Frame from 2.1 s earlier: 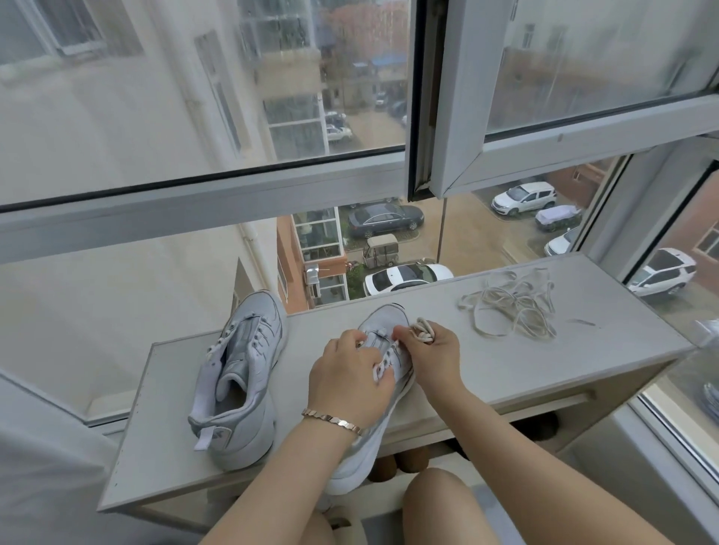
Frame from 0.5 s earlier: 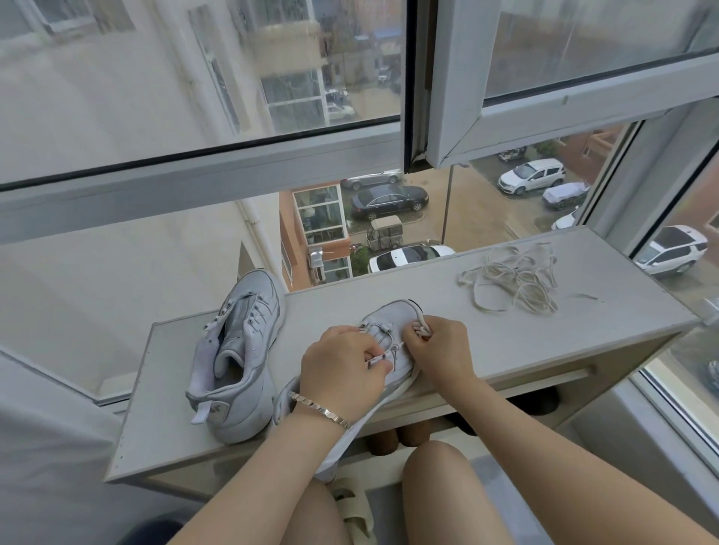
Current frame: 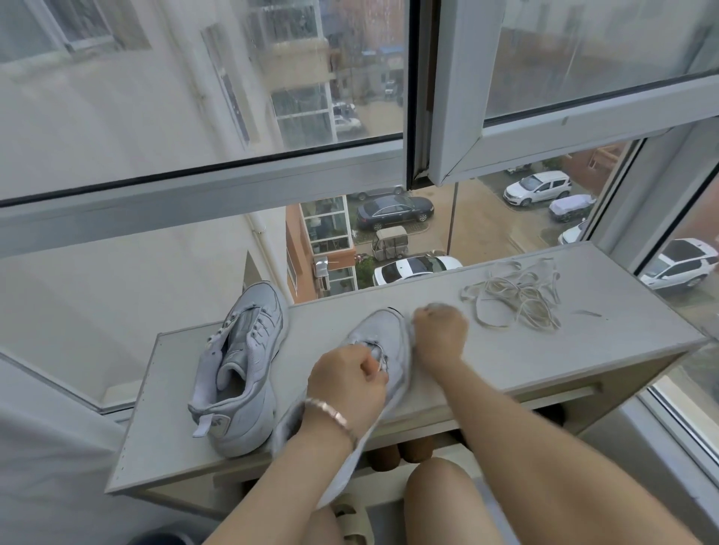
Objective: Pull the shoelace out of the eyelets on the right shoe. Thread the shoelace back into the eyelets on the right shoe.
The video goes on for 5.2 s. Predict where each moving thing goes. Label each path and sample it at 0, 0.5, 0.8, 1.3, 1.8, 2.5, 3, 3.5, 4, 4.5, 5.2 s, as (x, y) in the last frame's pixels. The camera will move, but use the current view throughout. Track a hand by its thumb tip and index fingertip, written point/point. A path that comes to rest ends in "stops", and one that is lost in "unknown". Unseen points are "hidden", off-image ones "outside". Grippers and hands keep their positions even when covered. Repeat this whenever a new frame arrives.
white sneaker: (357, 393) (349, 373) (329, 357) (329, 357) (329, 357) (329, 357) (339, 370) (348, 379) (348, 379) (348, 379) (347, 369)
off-white shoelace: (436, 309) (436, 320) (375, 360) (158, 527) outside hidden hidden hidden hidden hidden hidden
white flat shoelace: (508, 298) (508, 298) (508, 298) (508, 298) (508, 298) (508, 298) (502, 298) (488, 301) (405, 334) (414, 317) (425, 349)
left hand: (374, 369)/(372, 379) (364, 304)/(360, 296) (402, 422)/(351, 299) (180, 515)/(171, 509) outside (224, 412)/(228, 389) (311, 357)/(313, 315) (386, 296)/(385, 310) (396, 322)/(413, 320) (300, 318)/(307, 343) (331, 325)/(331, 303)
right hand: (428, 312)/(421, 328) (407, 322)/(438, 335) (344, 375)/(345, 375) outside/(138, 531) (152, 532)/(143, 538) (308, 394)/(294, 404) (488, 337)/(495, 320) (425, 329)/(424, 339) (400, 346)/(389, 324) (483, 305)/(482, 312) (393, 326)/(384, 333)

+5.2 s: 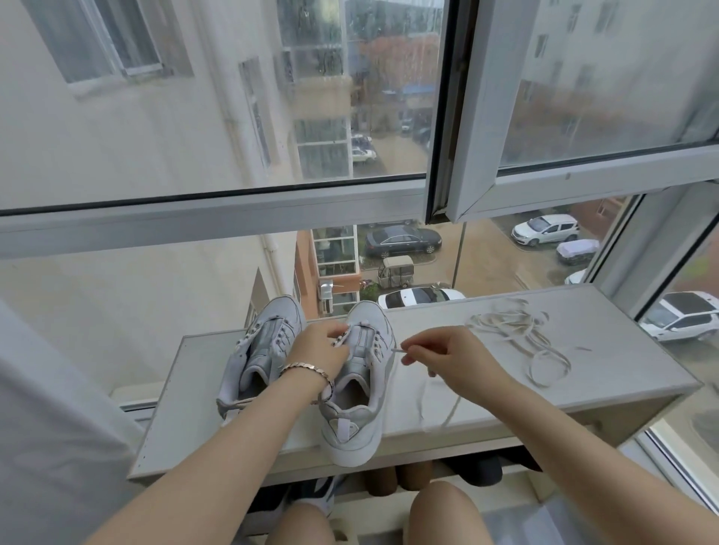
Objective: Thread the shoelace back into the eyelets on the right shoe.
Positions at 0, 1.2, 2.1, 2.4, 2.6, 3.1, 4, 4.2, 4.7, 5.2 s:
white sneaker: (359, 382) (355, 427) (353, 426) (354, 427) (353, 427) (354, 426) (353, 428) (354, 430) (344, 415) (343, 421)
white flat shoelace: (433, 371) (409, 393) (409, 382) (414, 388) (412, 389) (412, 386) (408, 402) (344, 355) (316, 344) (386, 290)
left hand: (349, 340)/(349, 320) (336, 361)/(346, 343) (339, 364)/(343, 344) (339, 363)/(343, 343) (339, 363)/(344, 344) (339, 361)/(342, 342) (335, 346)/(337, 353) (310, 314)/(318, 319) (260, 264)/(266, 271) (357, 279)/(369, 289)
right hand: (407, 345)/(398, 350) (370, 348)/(365, 354) (357, 354)/(356, 368) (372, 355)/(366, 366) (367, 355)/(363, 365) (357, 355)/(354, 357) (358, 372)/(357, 354) (356, 371)/(353, 352) (363, 334)/(356, 339) (411, 299)/(408, 309)

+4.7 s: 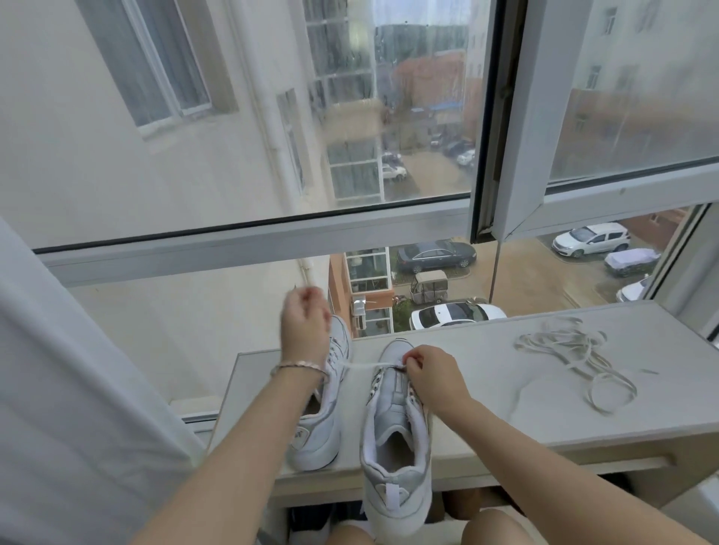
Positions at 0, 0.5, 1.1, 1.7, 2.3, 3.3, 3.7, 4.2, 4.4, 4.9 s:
white flat shoelace: (376, 365) (439, 315) (463, 327) (460, 301) (447, 346) (444, 388) (450, 379) (439, 400) (438, 402) (435, 420)
left hand: (314, 287)/(321, 293) (406, 300)/(418, 309) (469, 289)/(481, 293) (349, 314)/(356, 336) (468, 359)/(451, 360) (431, 366)/(444, 373) (409, 380)/(435, 361) (419, 373)/(440, 373) (416, 375)/(438, 370) (422, 356)/(446, 356)
right hand: (411, 354)/(402, 358) (461, 320)/(458, 329) (454, 295)/(450, 318) (568, 285)/(563, 290) (446, 304)/(431, 315) (414, 393)/(394, 360) (442, 357)/(442, 362) (414, 383)/(403, 397) (409, 400)/(406, 421) (415, 381)/(406, 383)

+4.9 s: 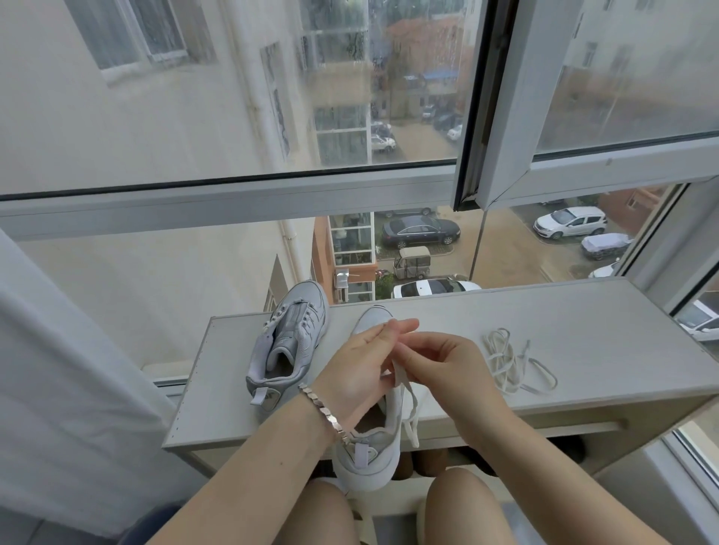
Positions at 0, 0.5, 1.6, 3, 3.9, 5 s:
white sneaker: (372, 407) (372, 407) (376, 401) (358, 401) (358, 401) (369, 391)
white flat shoelace: (407, 382) (411, 372) (445, 268) (476, 242) (414, 319) (415, 258)
left hand: (397, 320)/(421, 321) (397, 331)/(405, 327) (410, 314)/(401, 306) (487, 258)/(499, 256) (380, 270)/(392, 287) (371, 313)/(378, 300)
right hand: (389, 343)/(379, 346) (394, 334)/(389, 334) (423, 182)/(417, 191) (473, 136)/(470, 148) (379, 278)/(386, 309) (434, 216)/(430, 242)

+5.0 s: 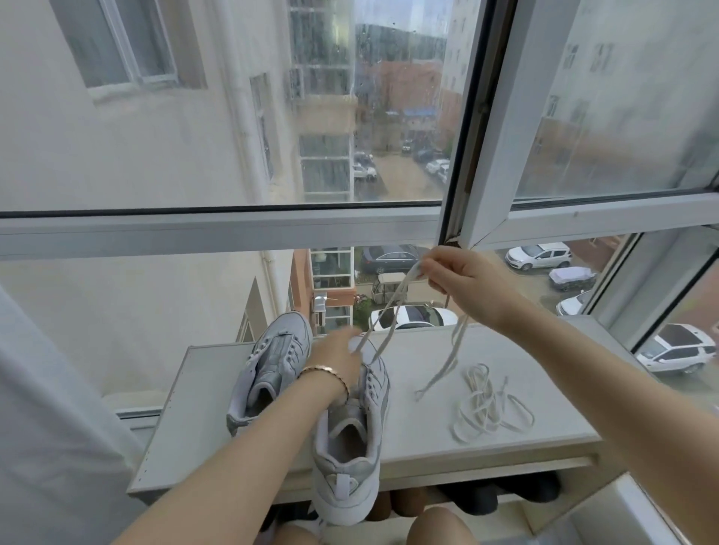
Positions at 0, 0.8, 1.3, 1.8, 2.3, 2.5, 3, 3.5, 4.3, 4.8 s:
white sneaker: (352, 429) (345, 431) (345, 431) (345, 431) (347, 430) (348, 449) (346, 470) stops
white flat shoelace: (402, 298) (378, 397) (372, 355) (353, 360) (402, 403) (398, 407) (382, 405) (384, 410) (384, 417) (381, 415)
left hand: (355, 348)/(363, 334) (341, 383)/(342, 400) (339, 398)/(341, 407) (295, 297)/(300, 300) (343, 376)/(334, 380) (329, 394)/(342, 387) (342, 394)/(346, 381) (338, 395)/(342, 382) stops
right hand: (421, 259)/(417, 283) (334, 352)/(337, 363) (391, 295)/(380, 296) (363, 378)/(360, 404) (400, 350)/(397, 344) (380, 369)/(383, 368) (356, 377)/(357, 386) (353, 380)/(357, 382) (343, 382)/(347, 388) (345, 382)/(344, 385)

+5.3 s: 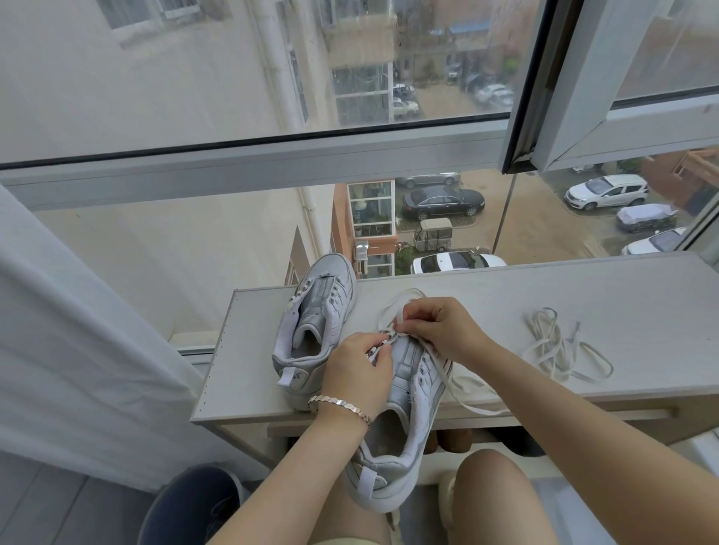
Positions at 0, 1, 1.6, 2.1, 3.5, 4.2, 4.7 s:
white sneaker: (399, 414) (399, 420) (405, 413) (395, 365) (419, 359) (403, 369) (400, 382)
white flat shoelace: (433, 357) (442, 369) (441, 365) (443, 345) (432, 322) (432, 321) (417, 331)
left hand: (382, 334)/(384, 323) (393, 340)/(392, 335) (391, 336)/(397, 351) (361, 305)/(367, 326) (393, 322)/(396, 312) (369, 301)/(378, 302) (378, 314)/(385, 309)
right hand: (398, 329)/(400, 332) (389, 341)/(379, 336) (391, 330)/(385, 332) (451, 310)/(456, 321) (453, 272)/(457, 276) (420, 286)/(415, 263) (396, 316)/(400, 323)

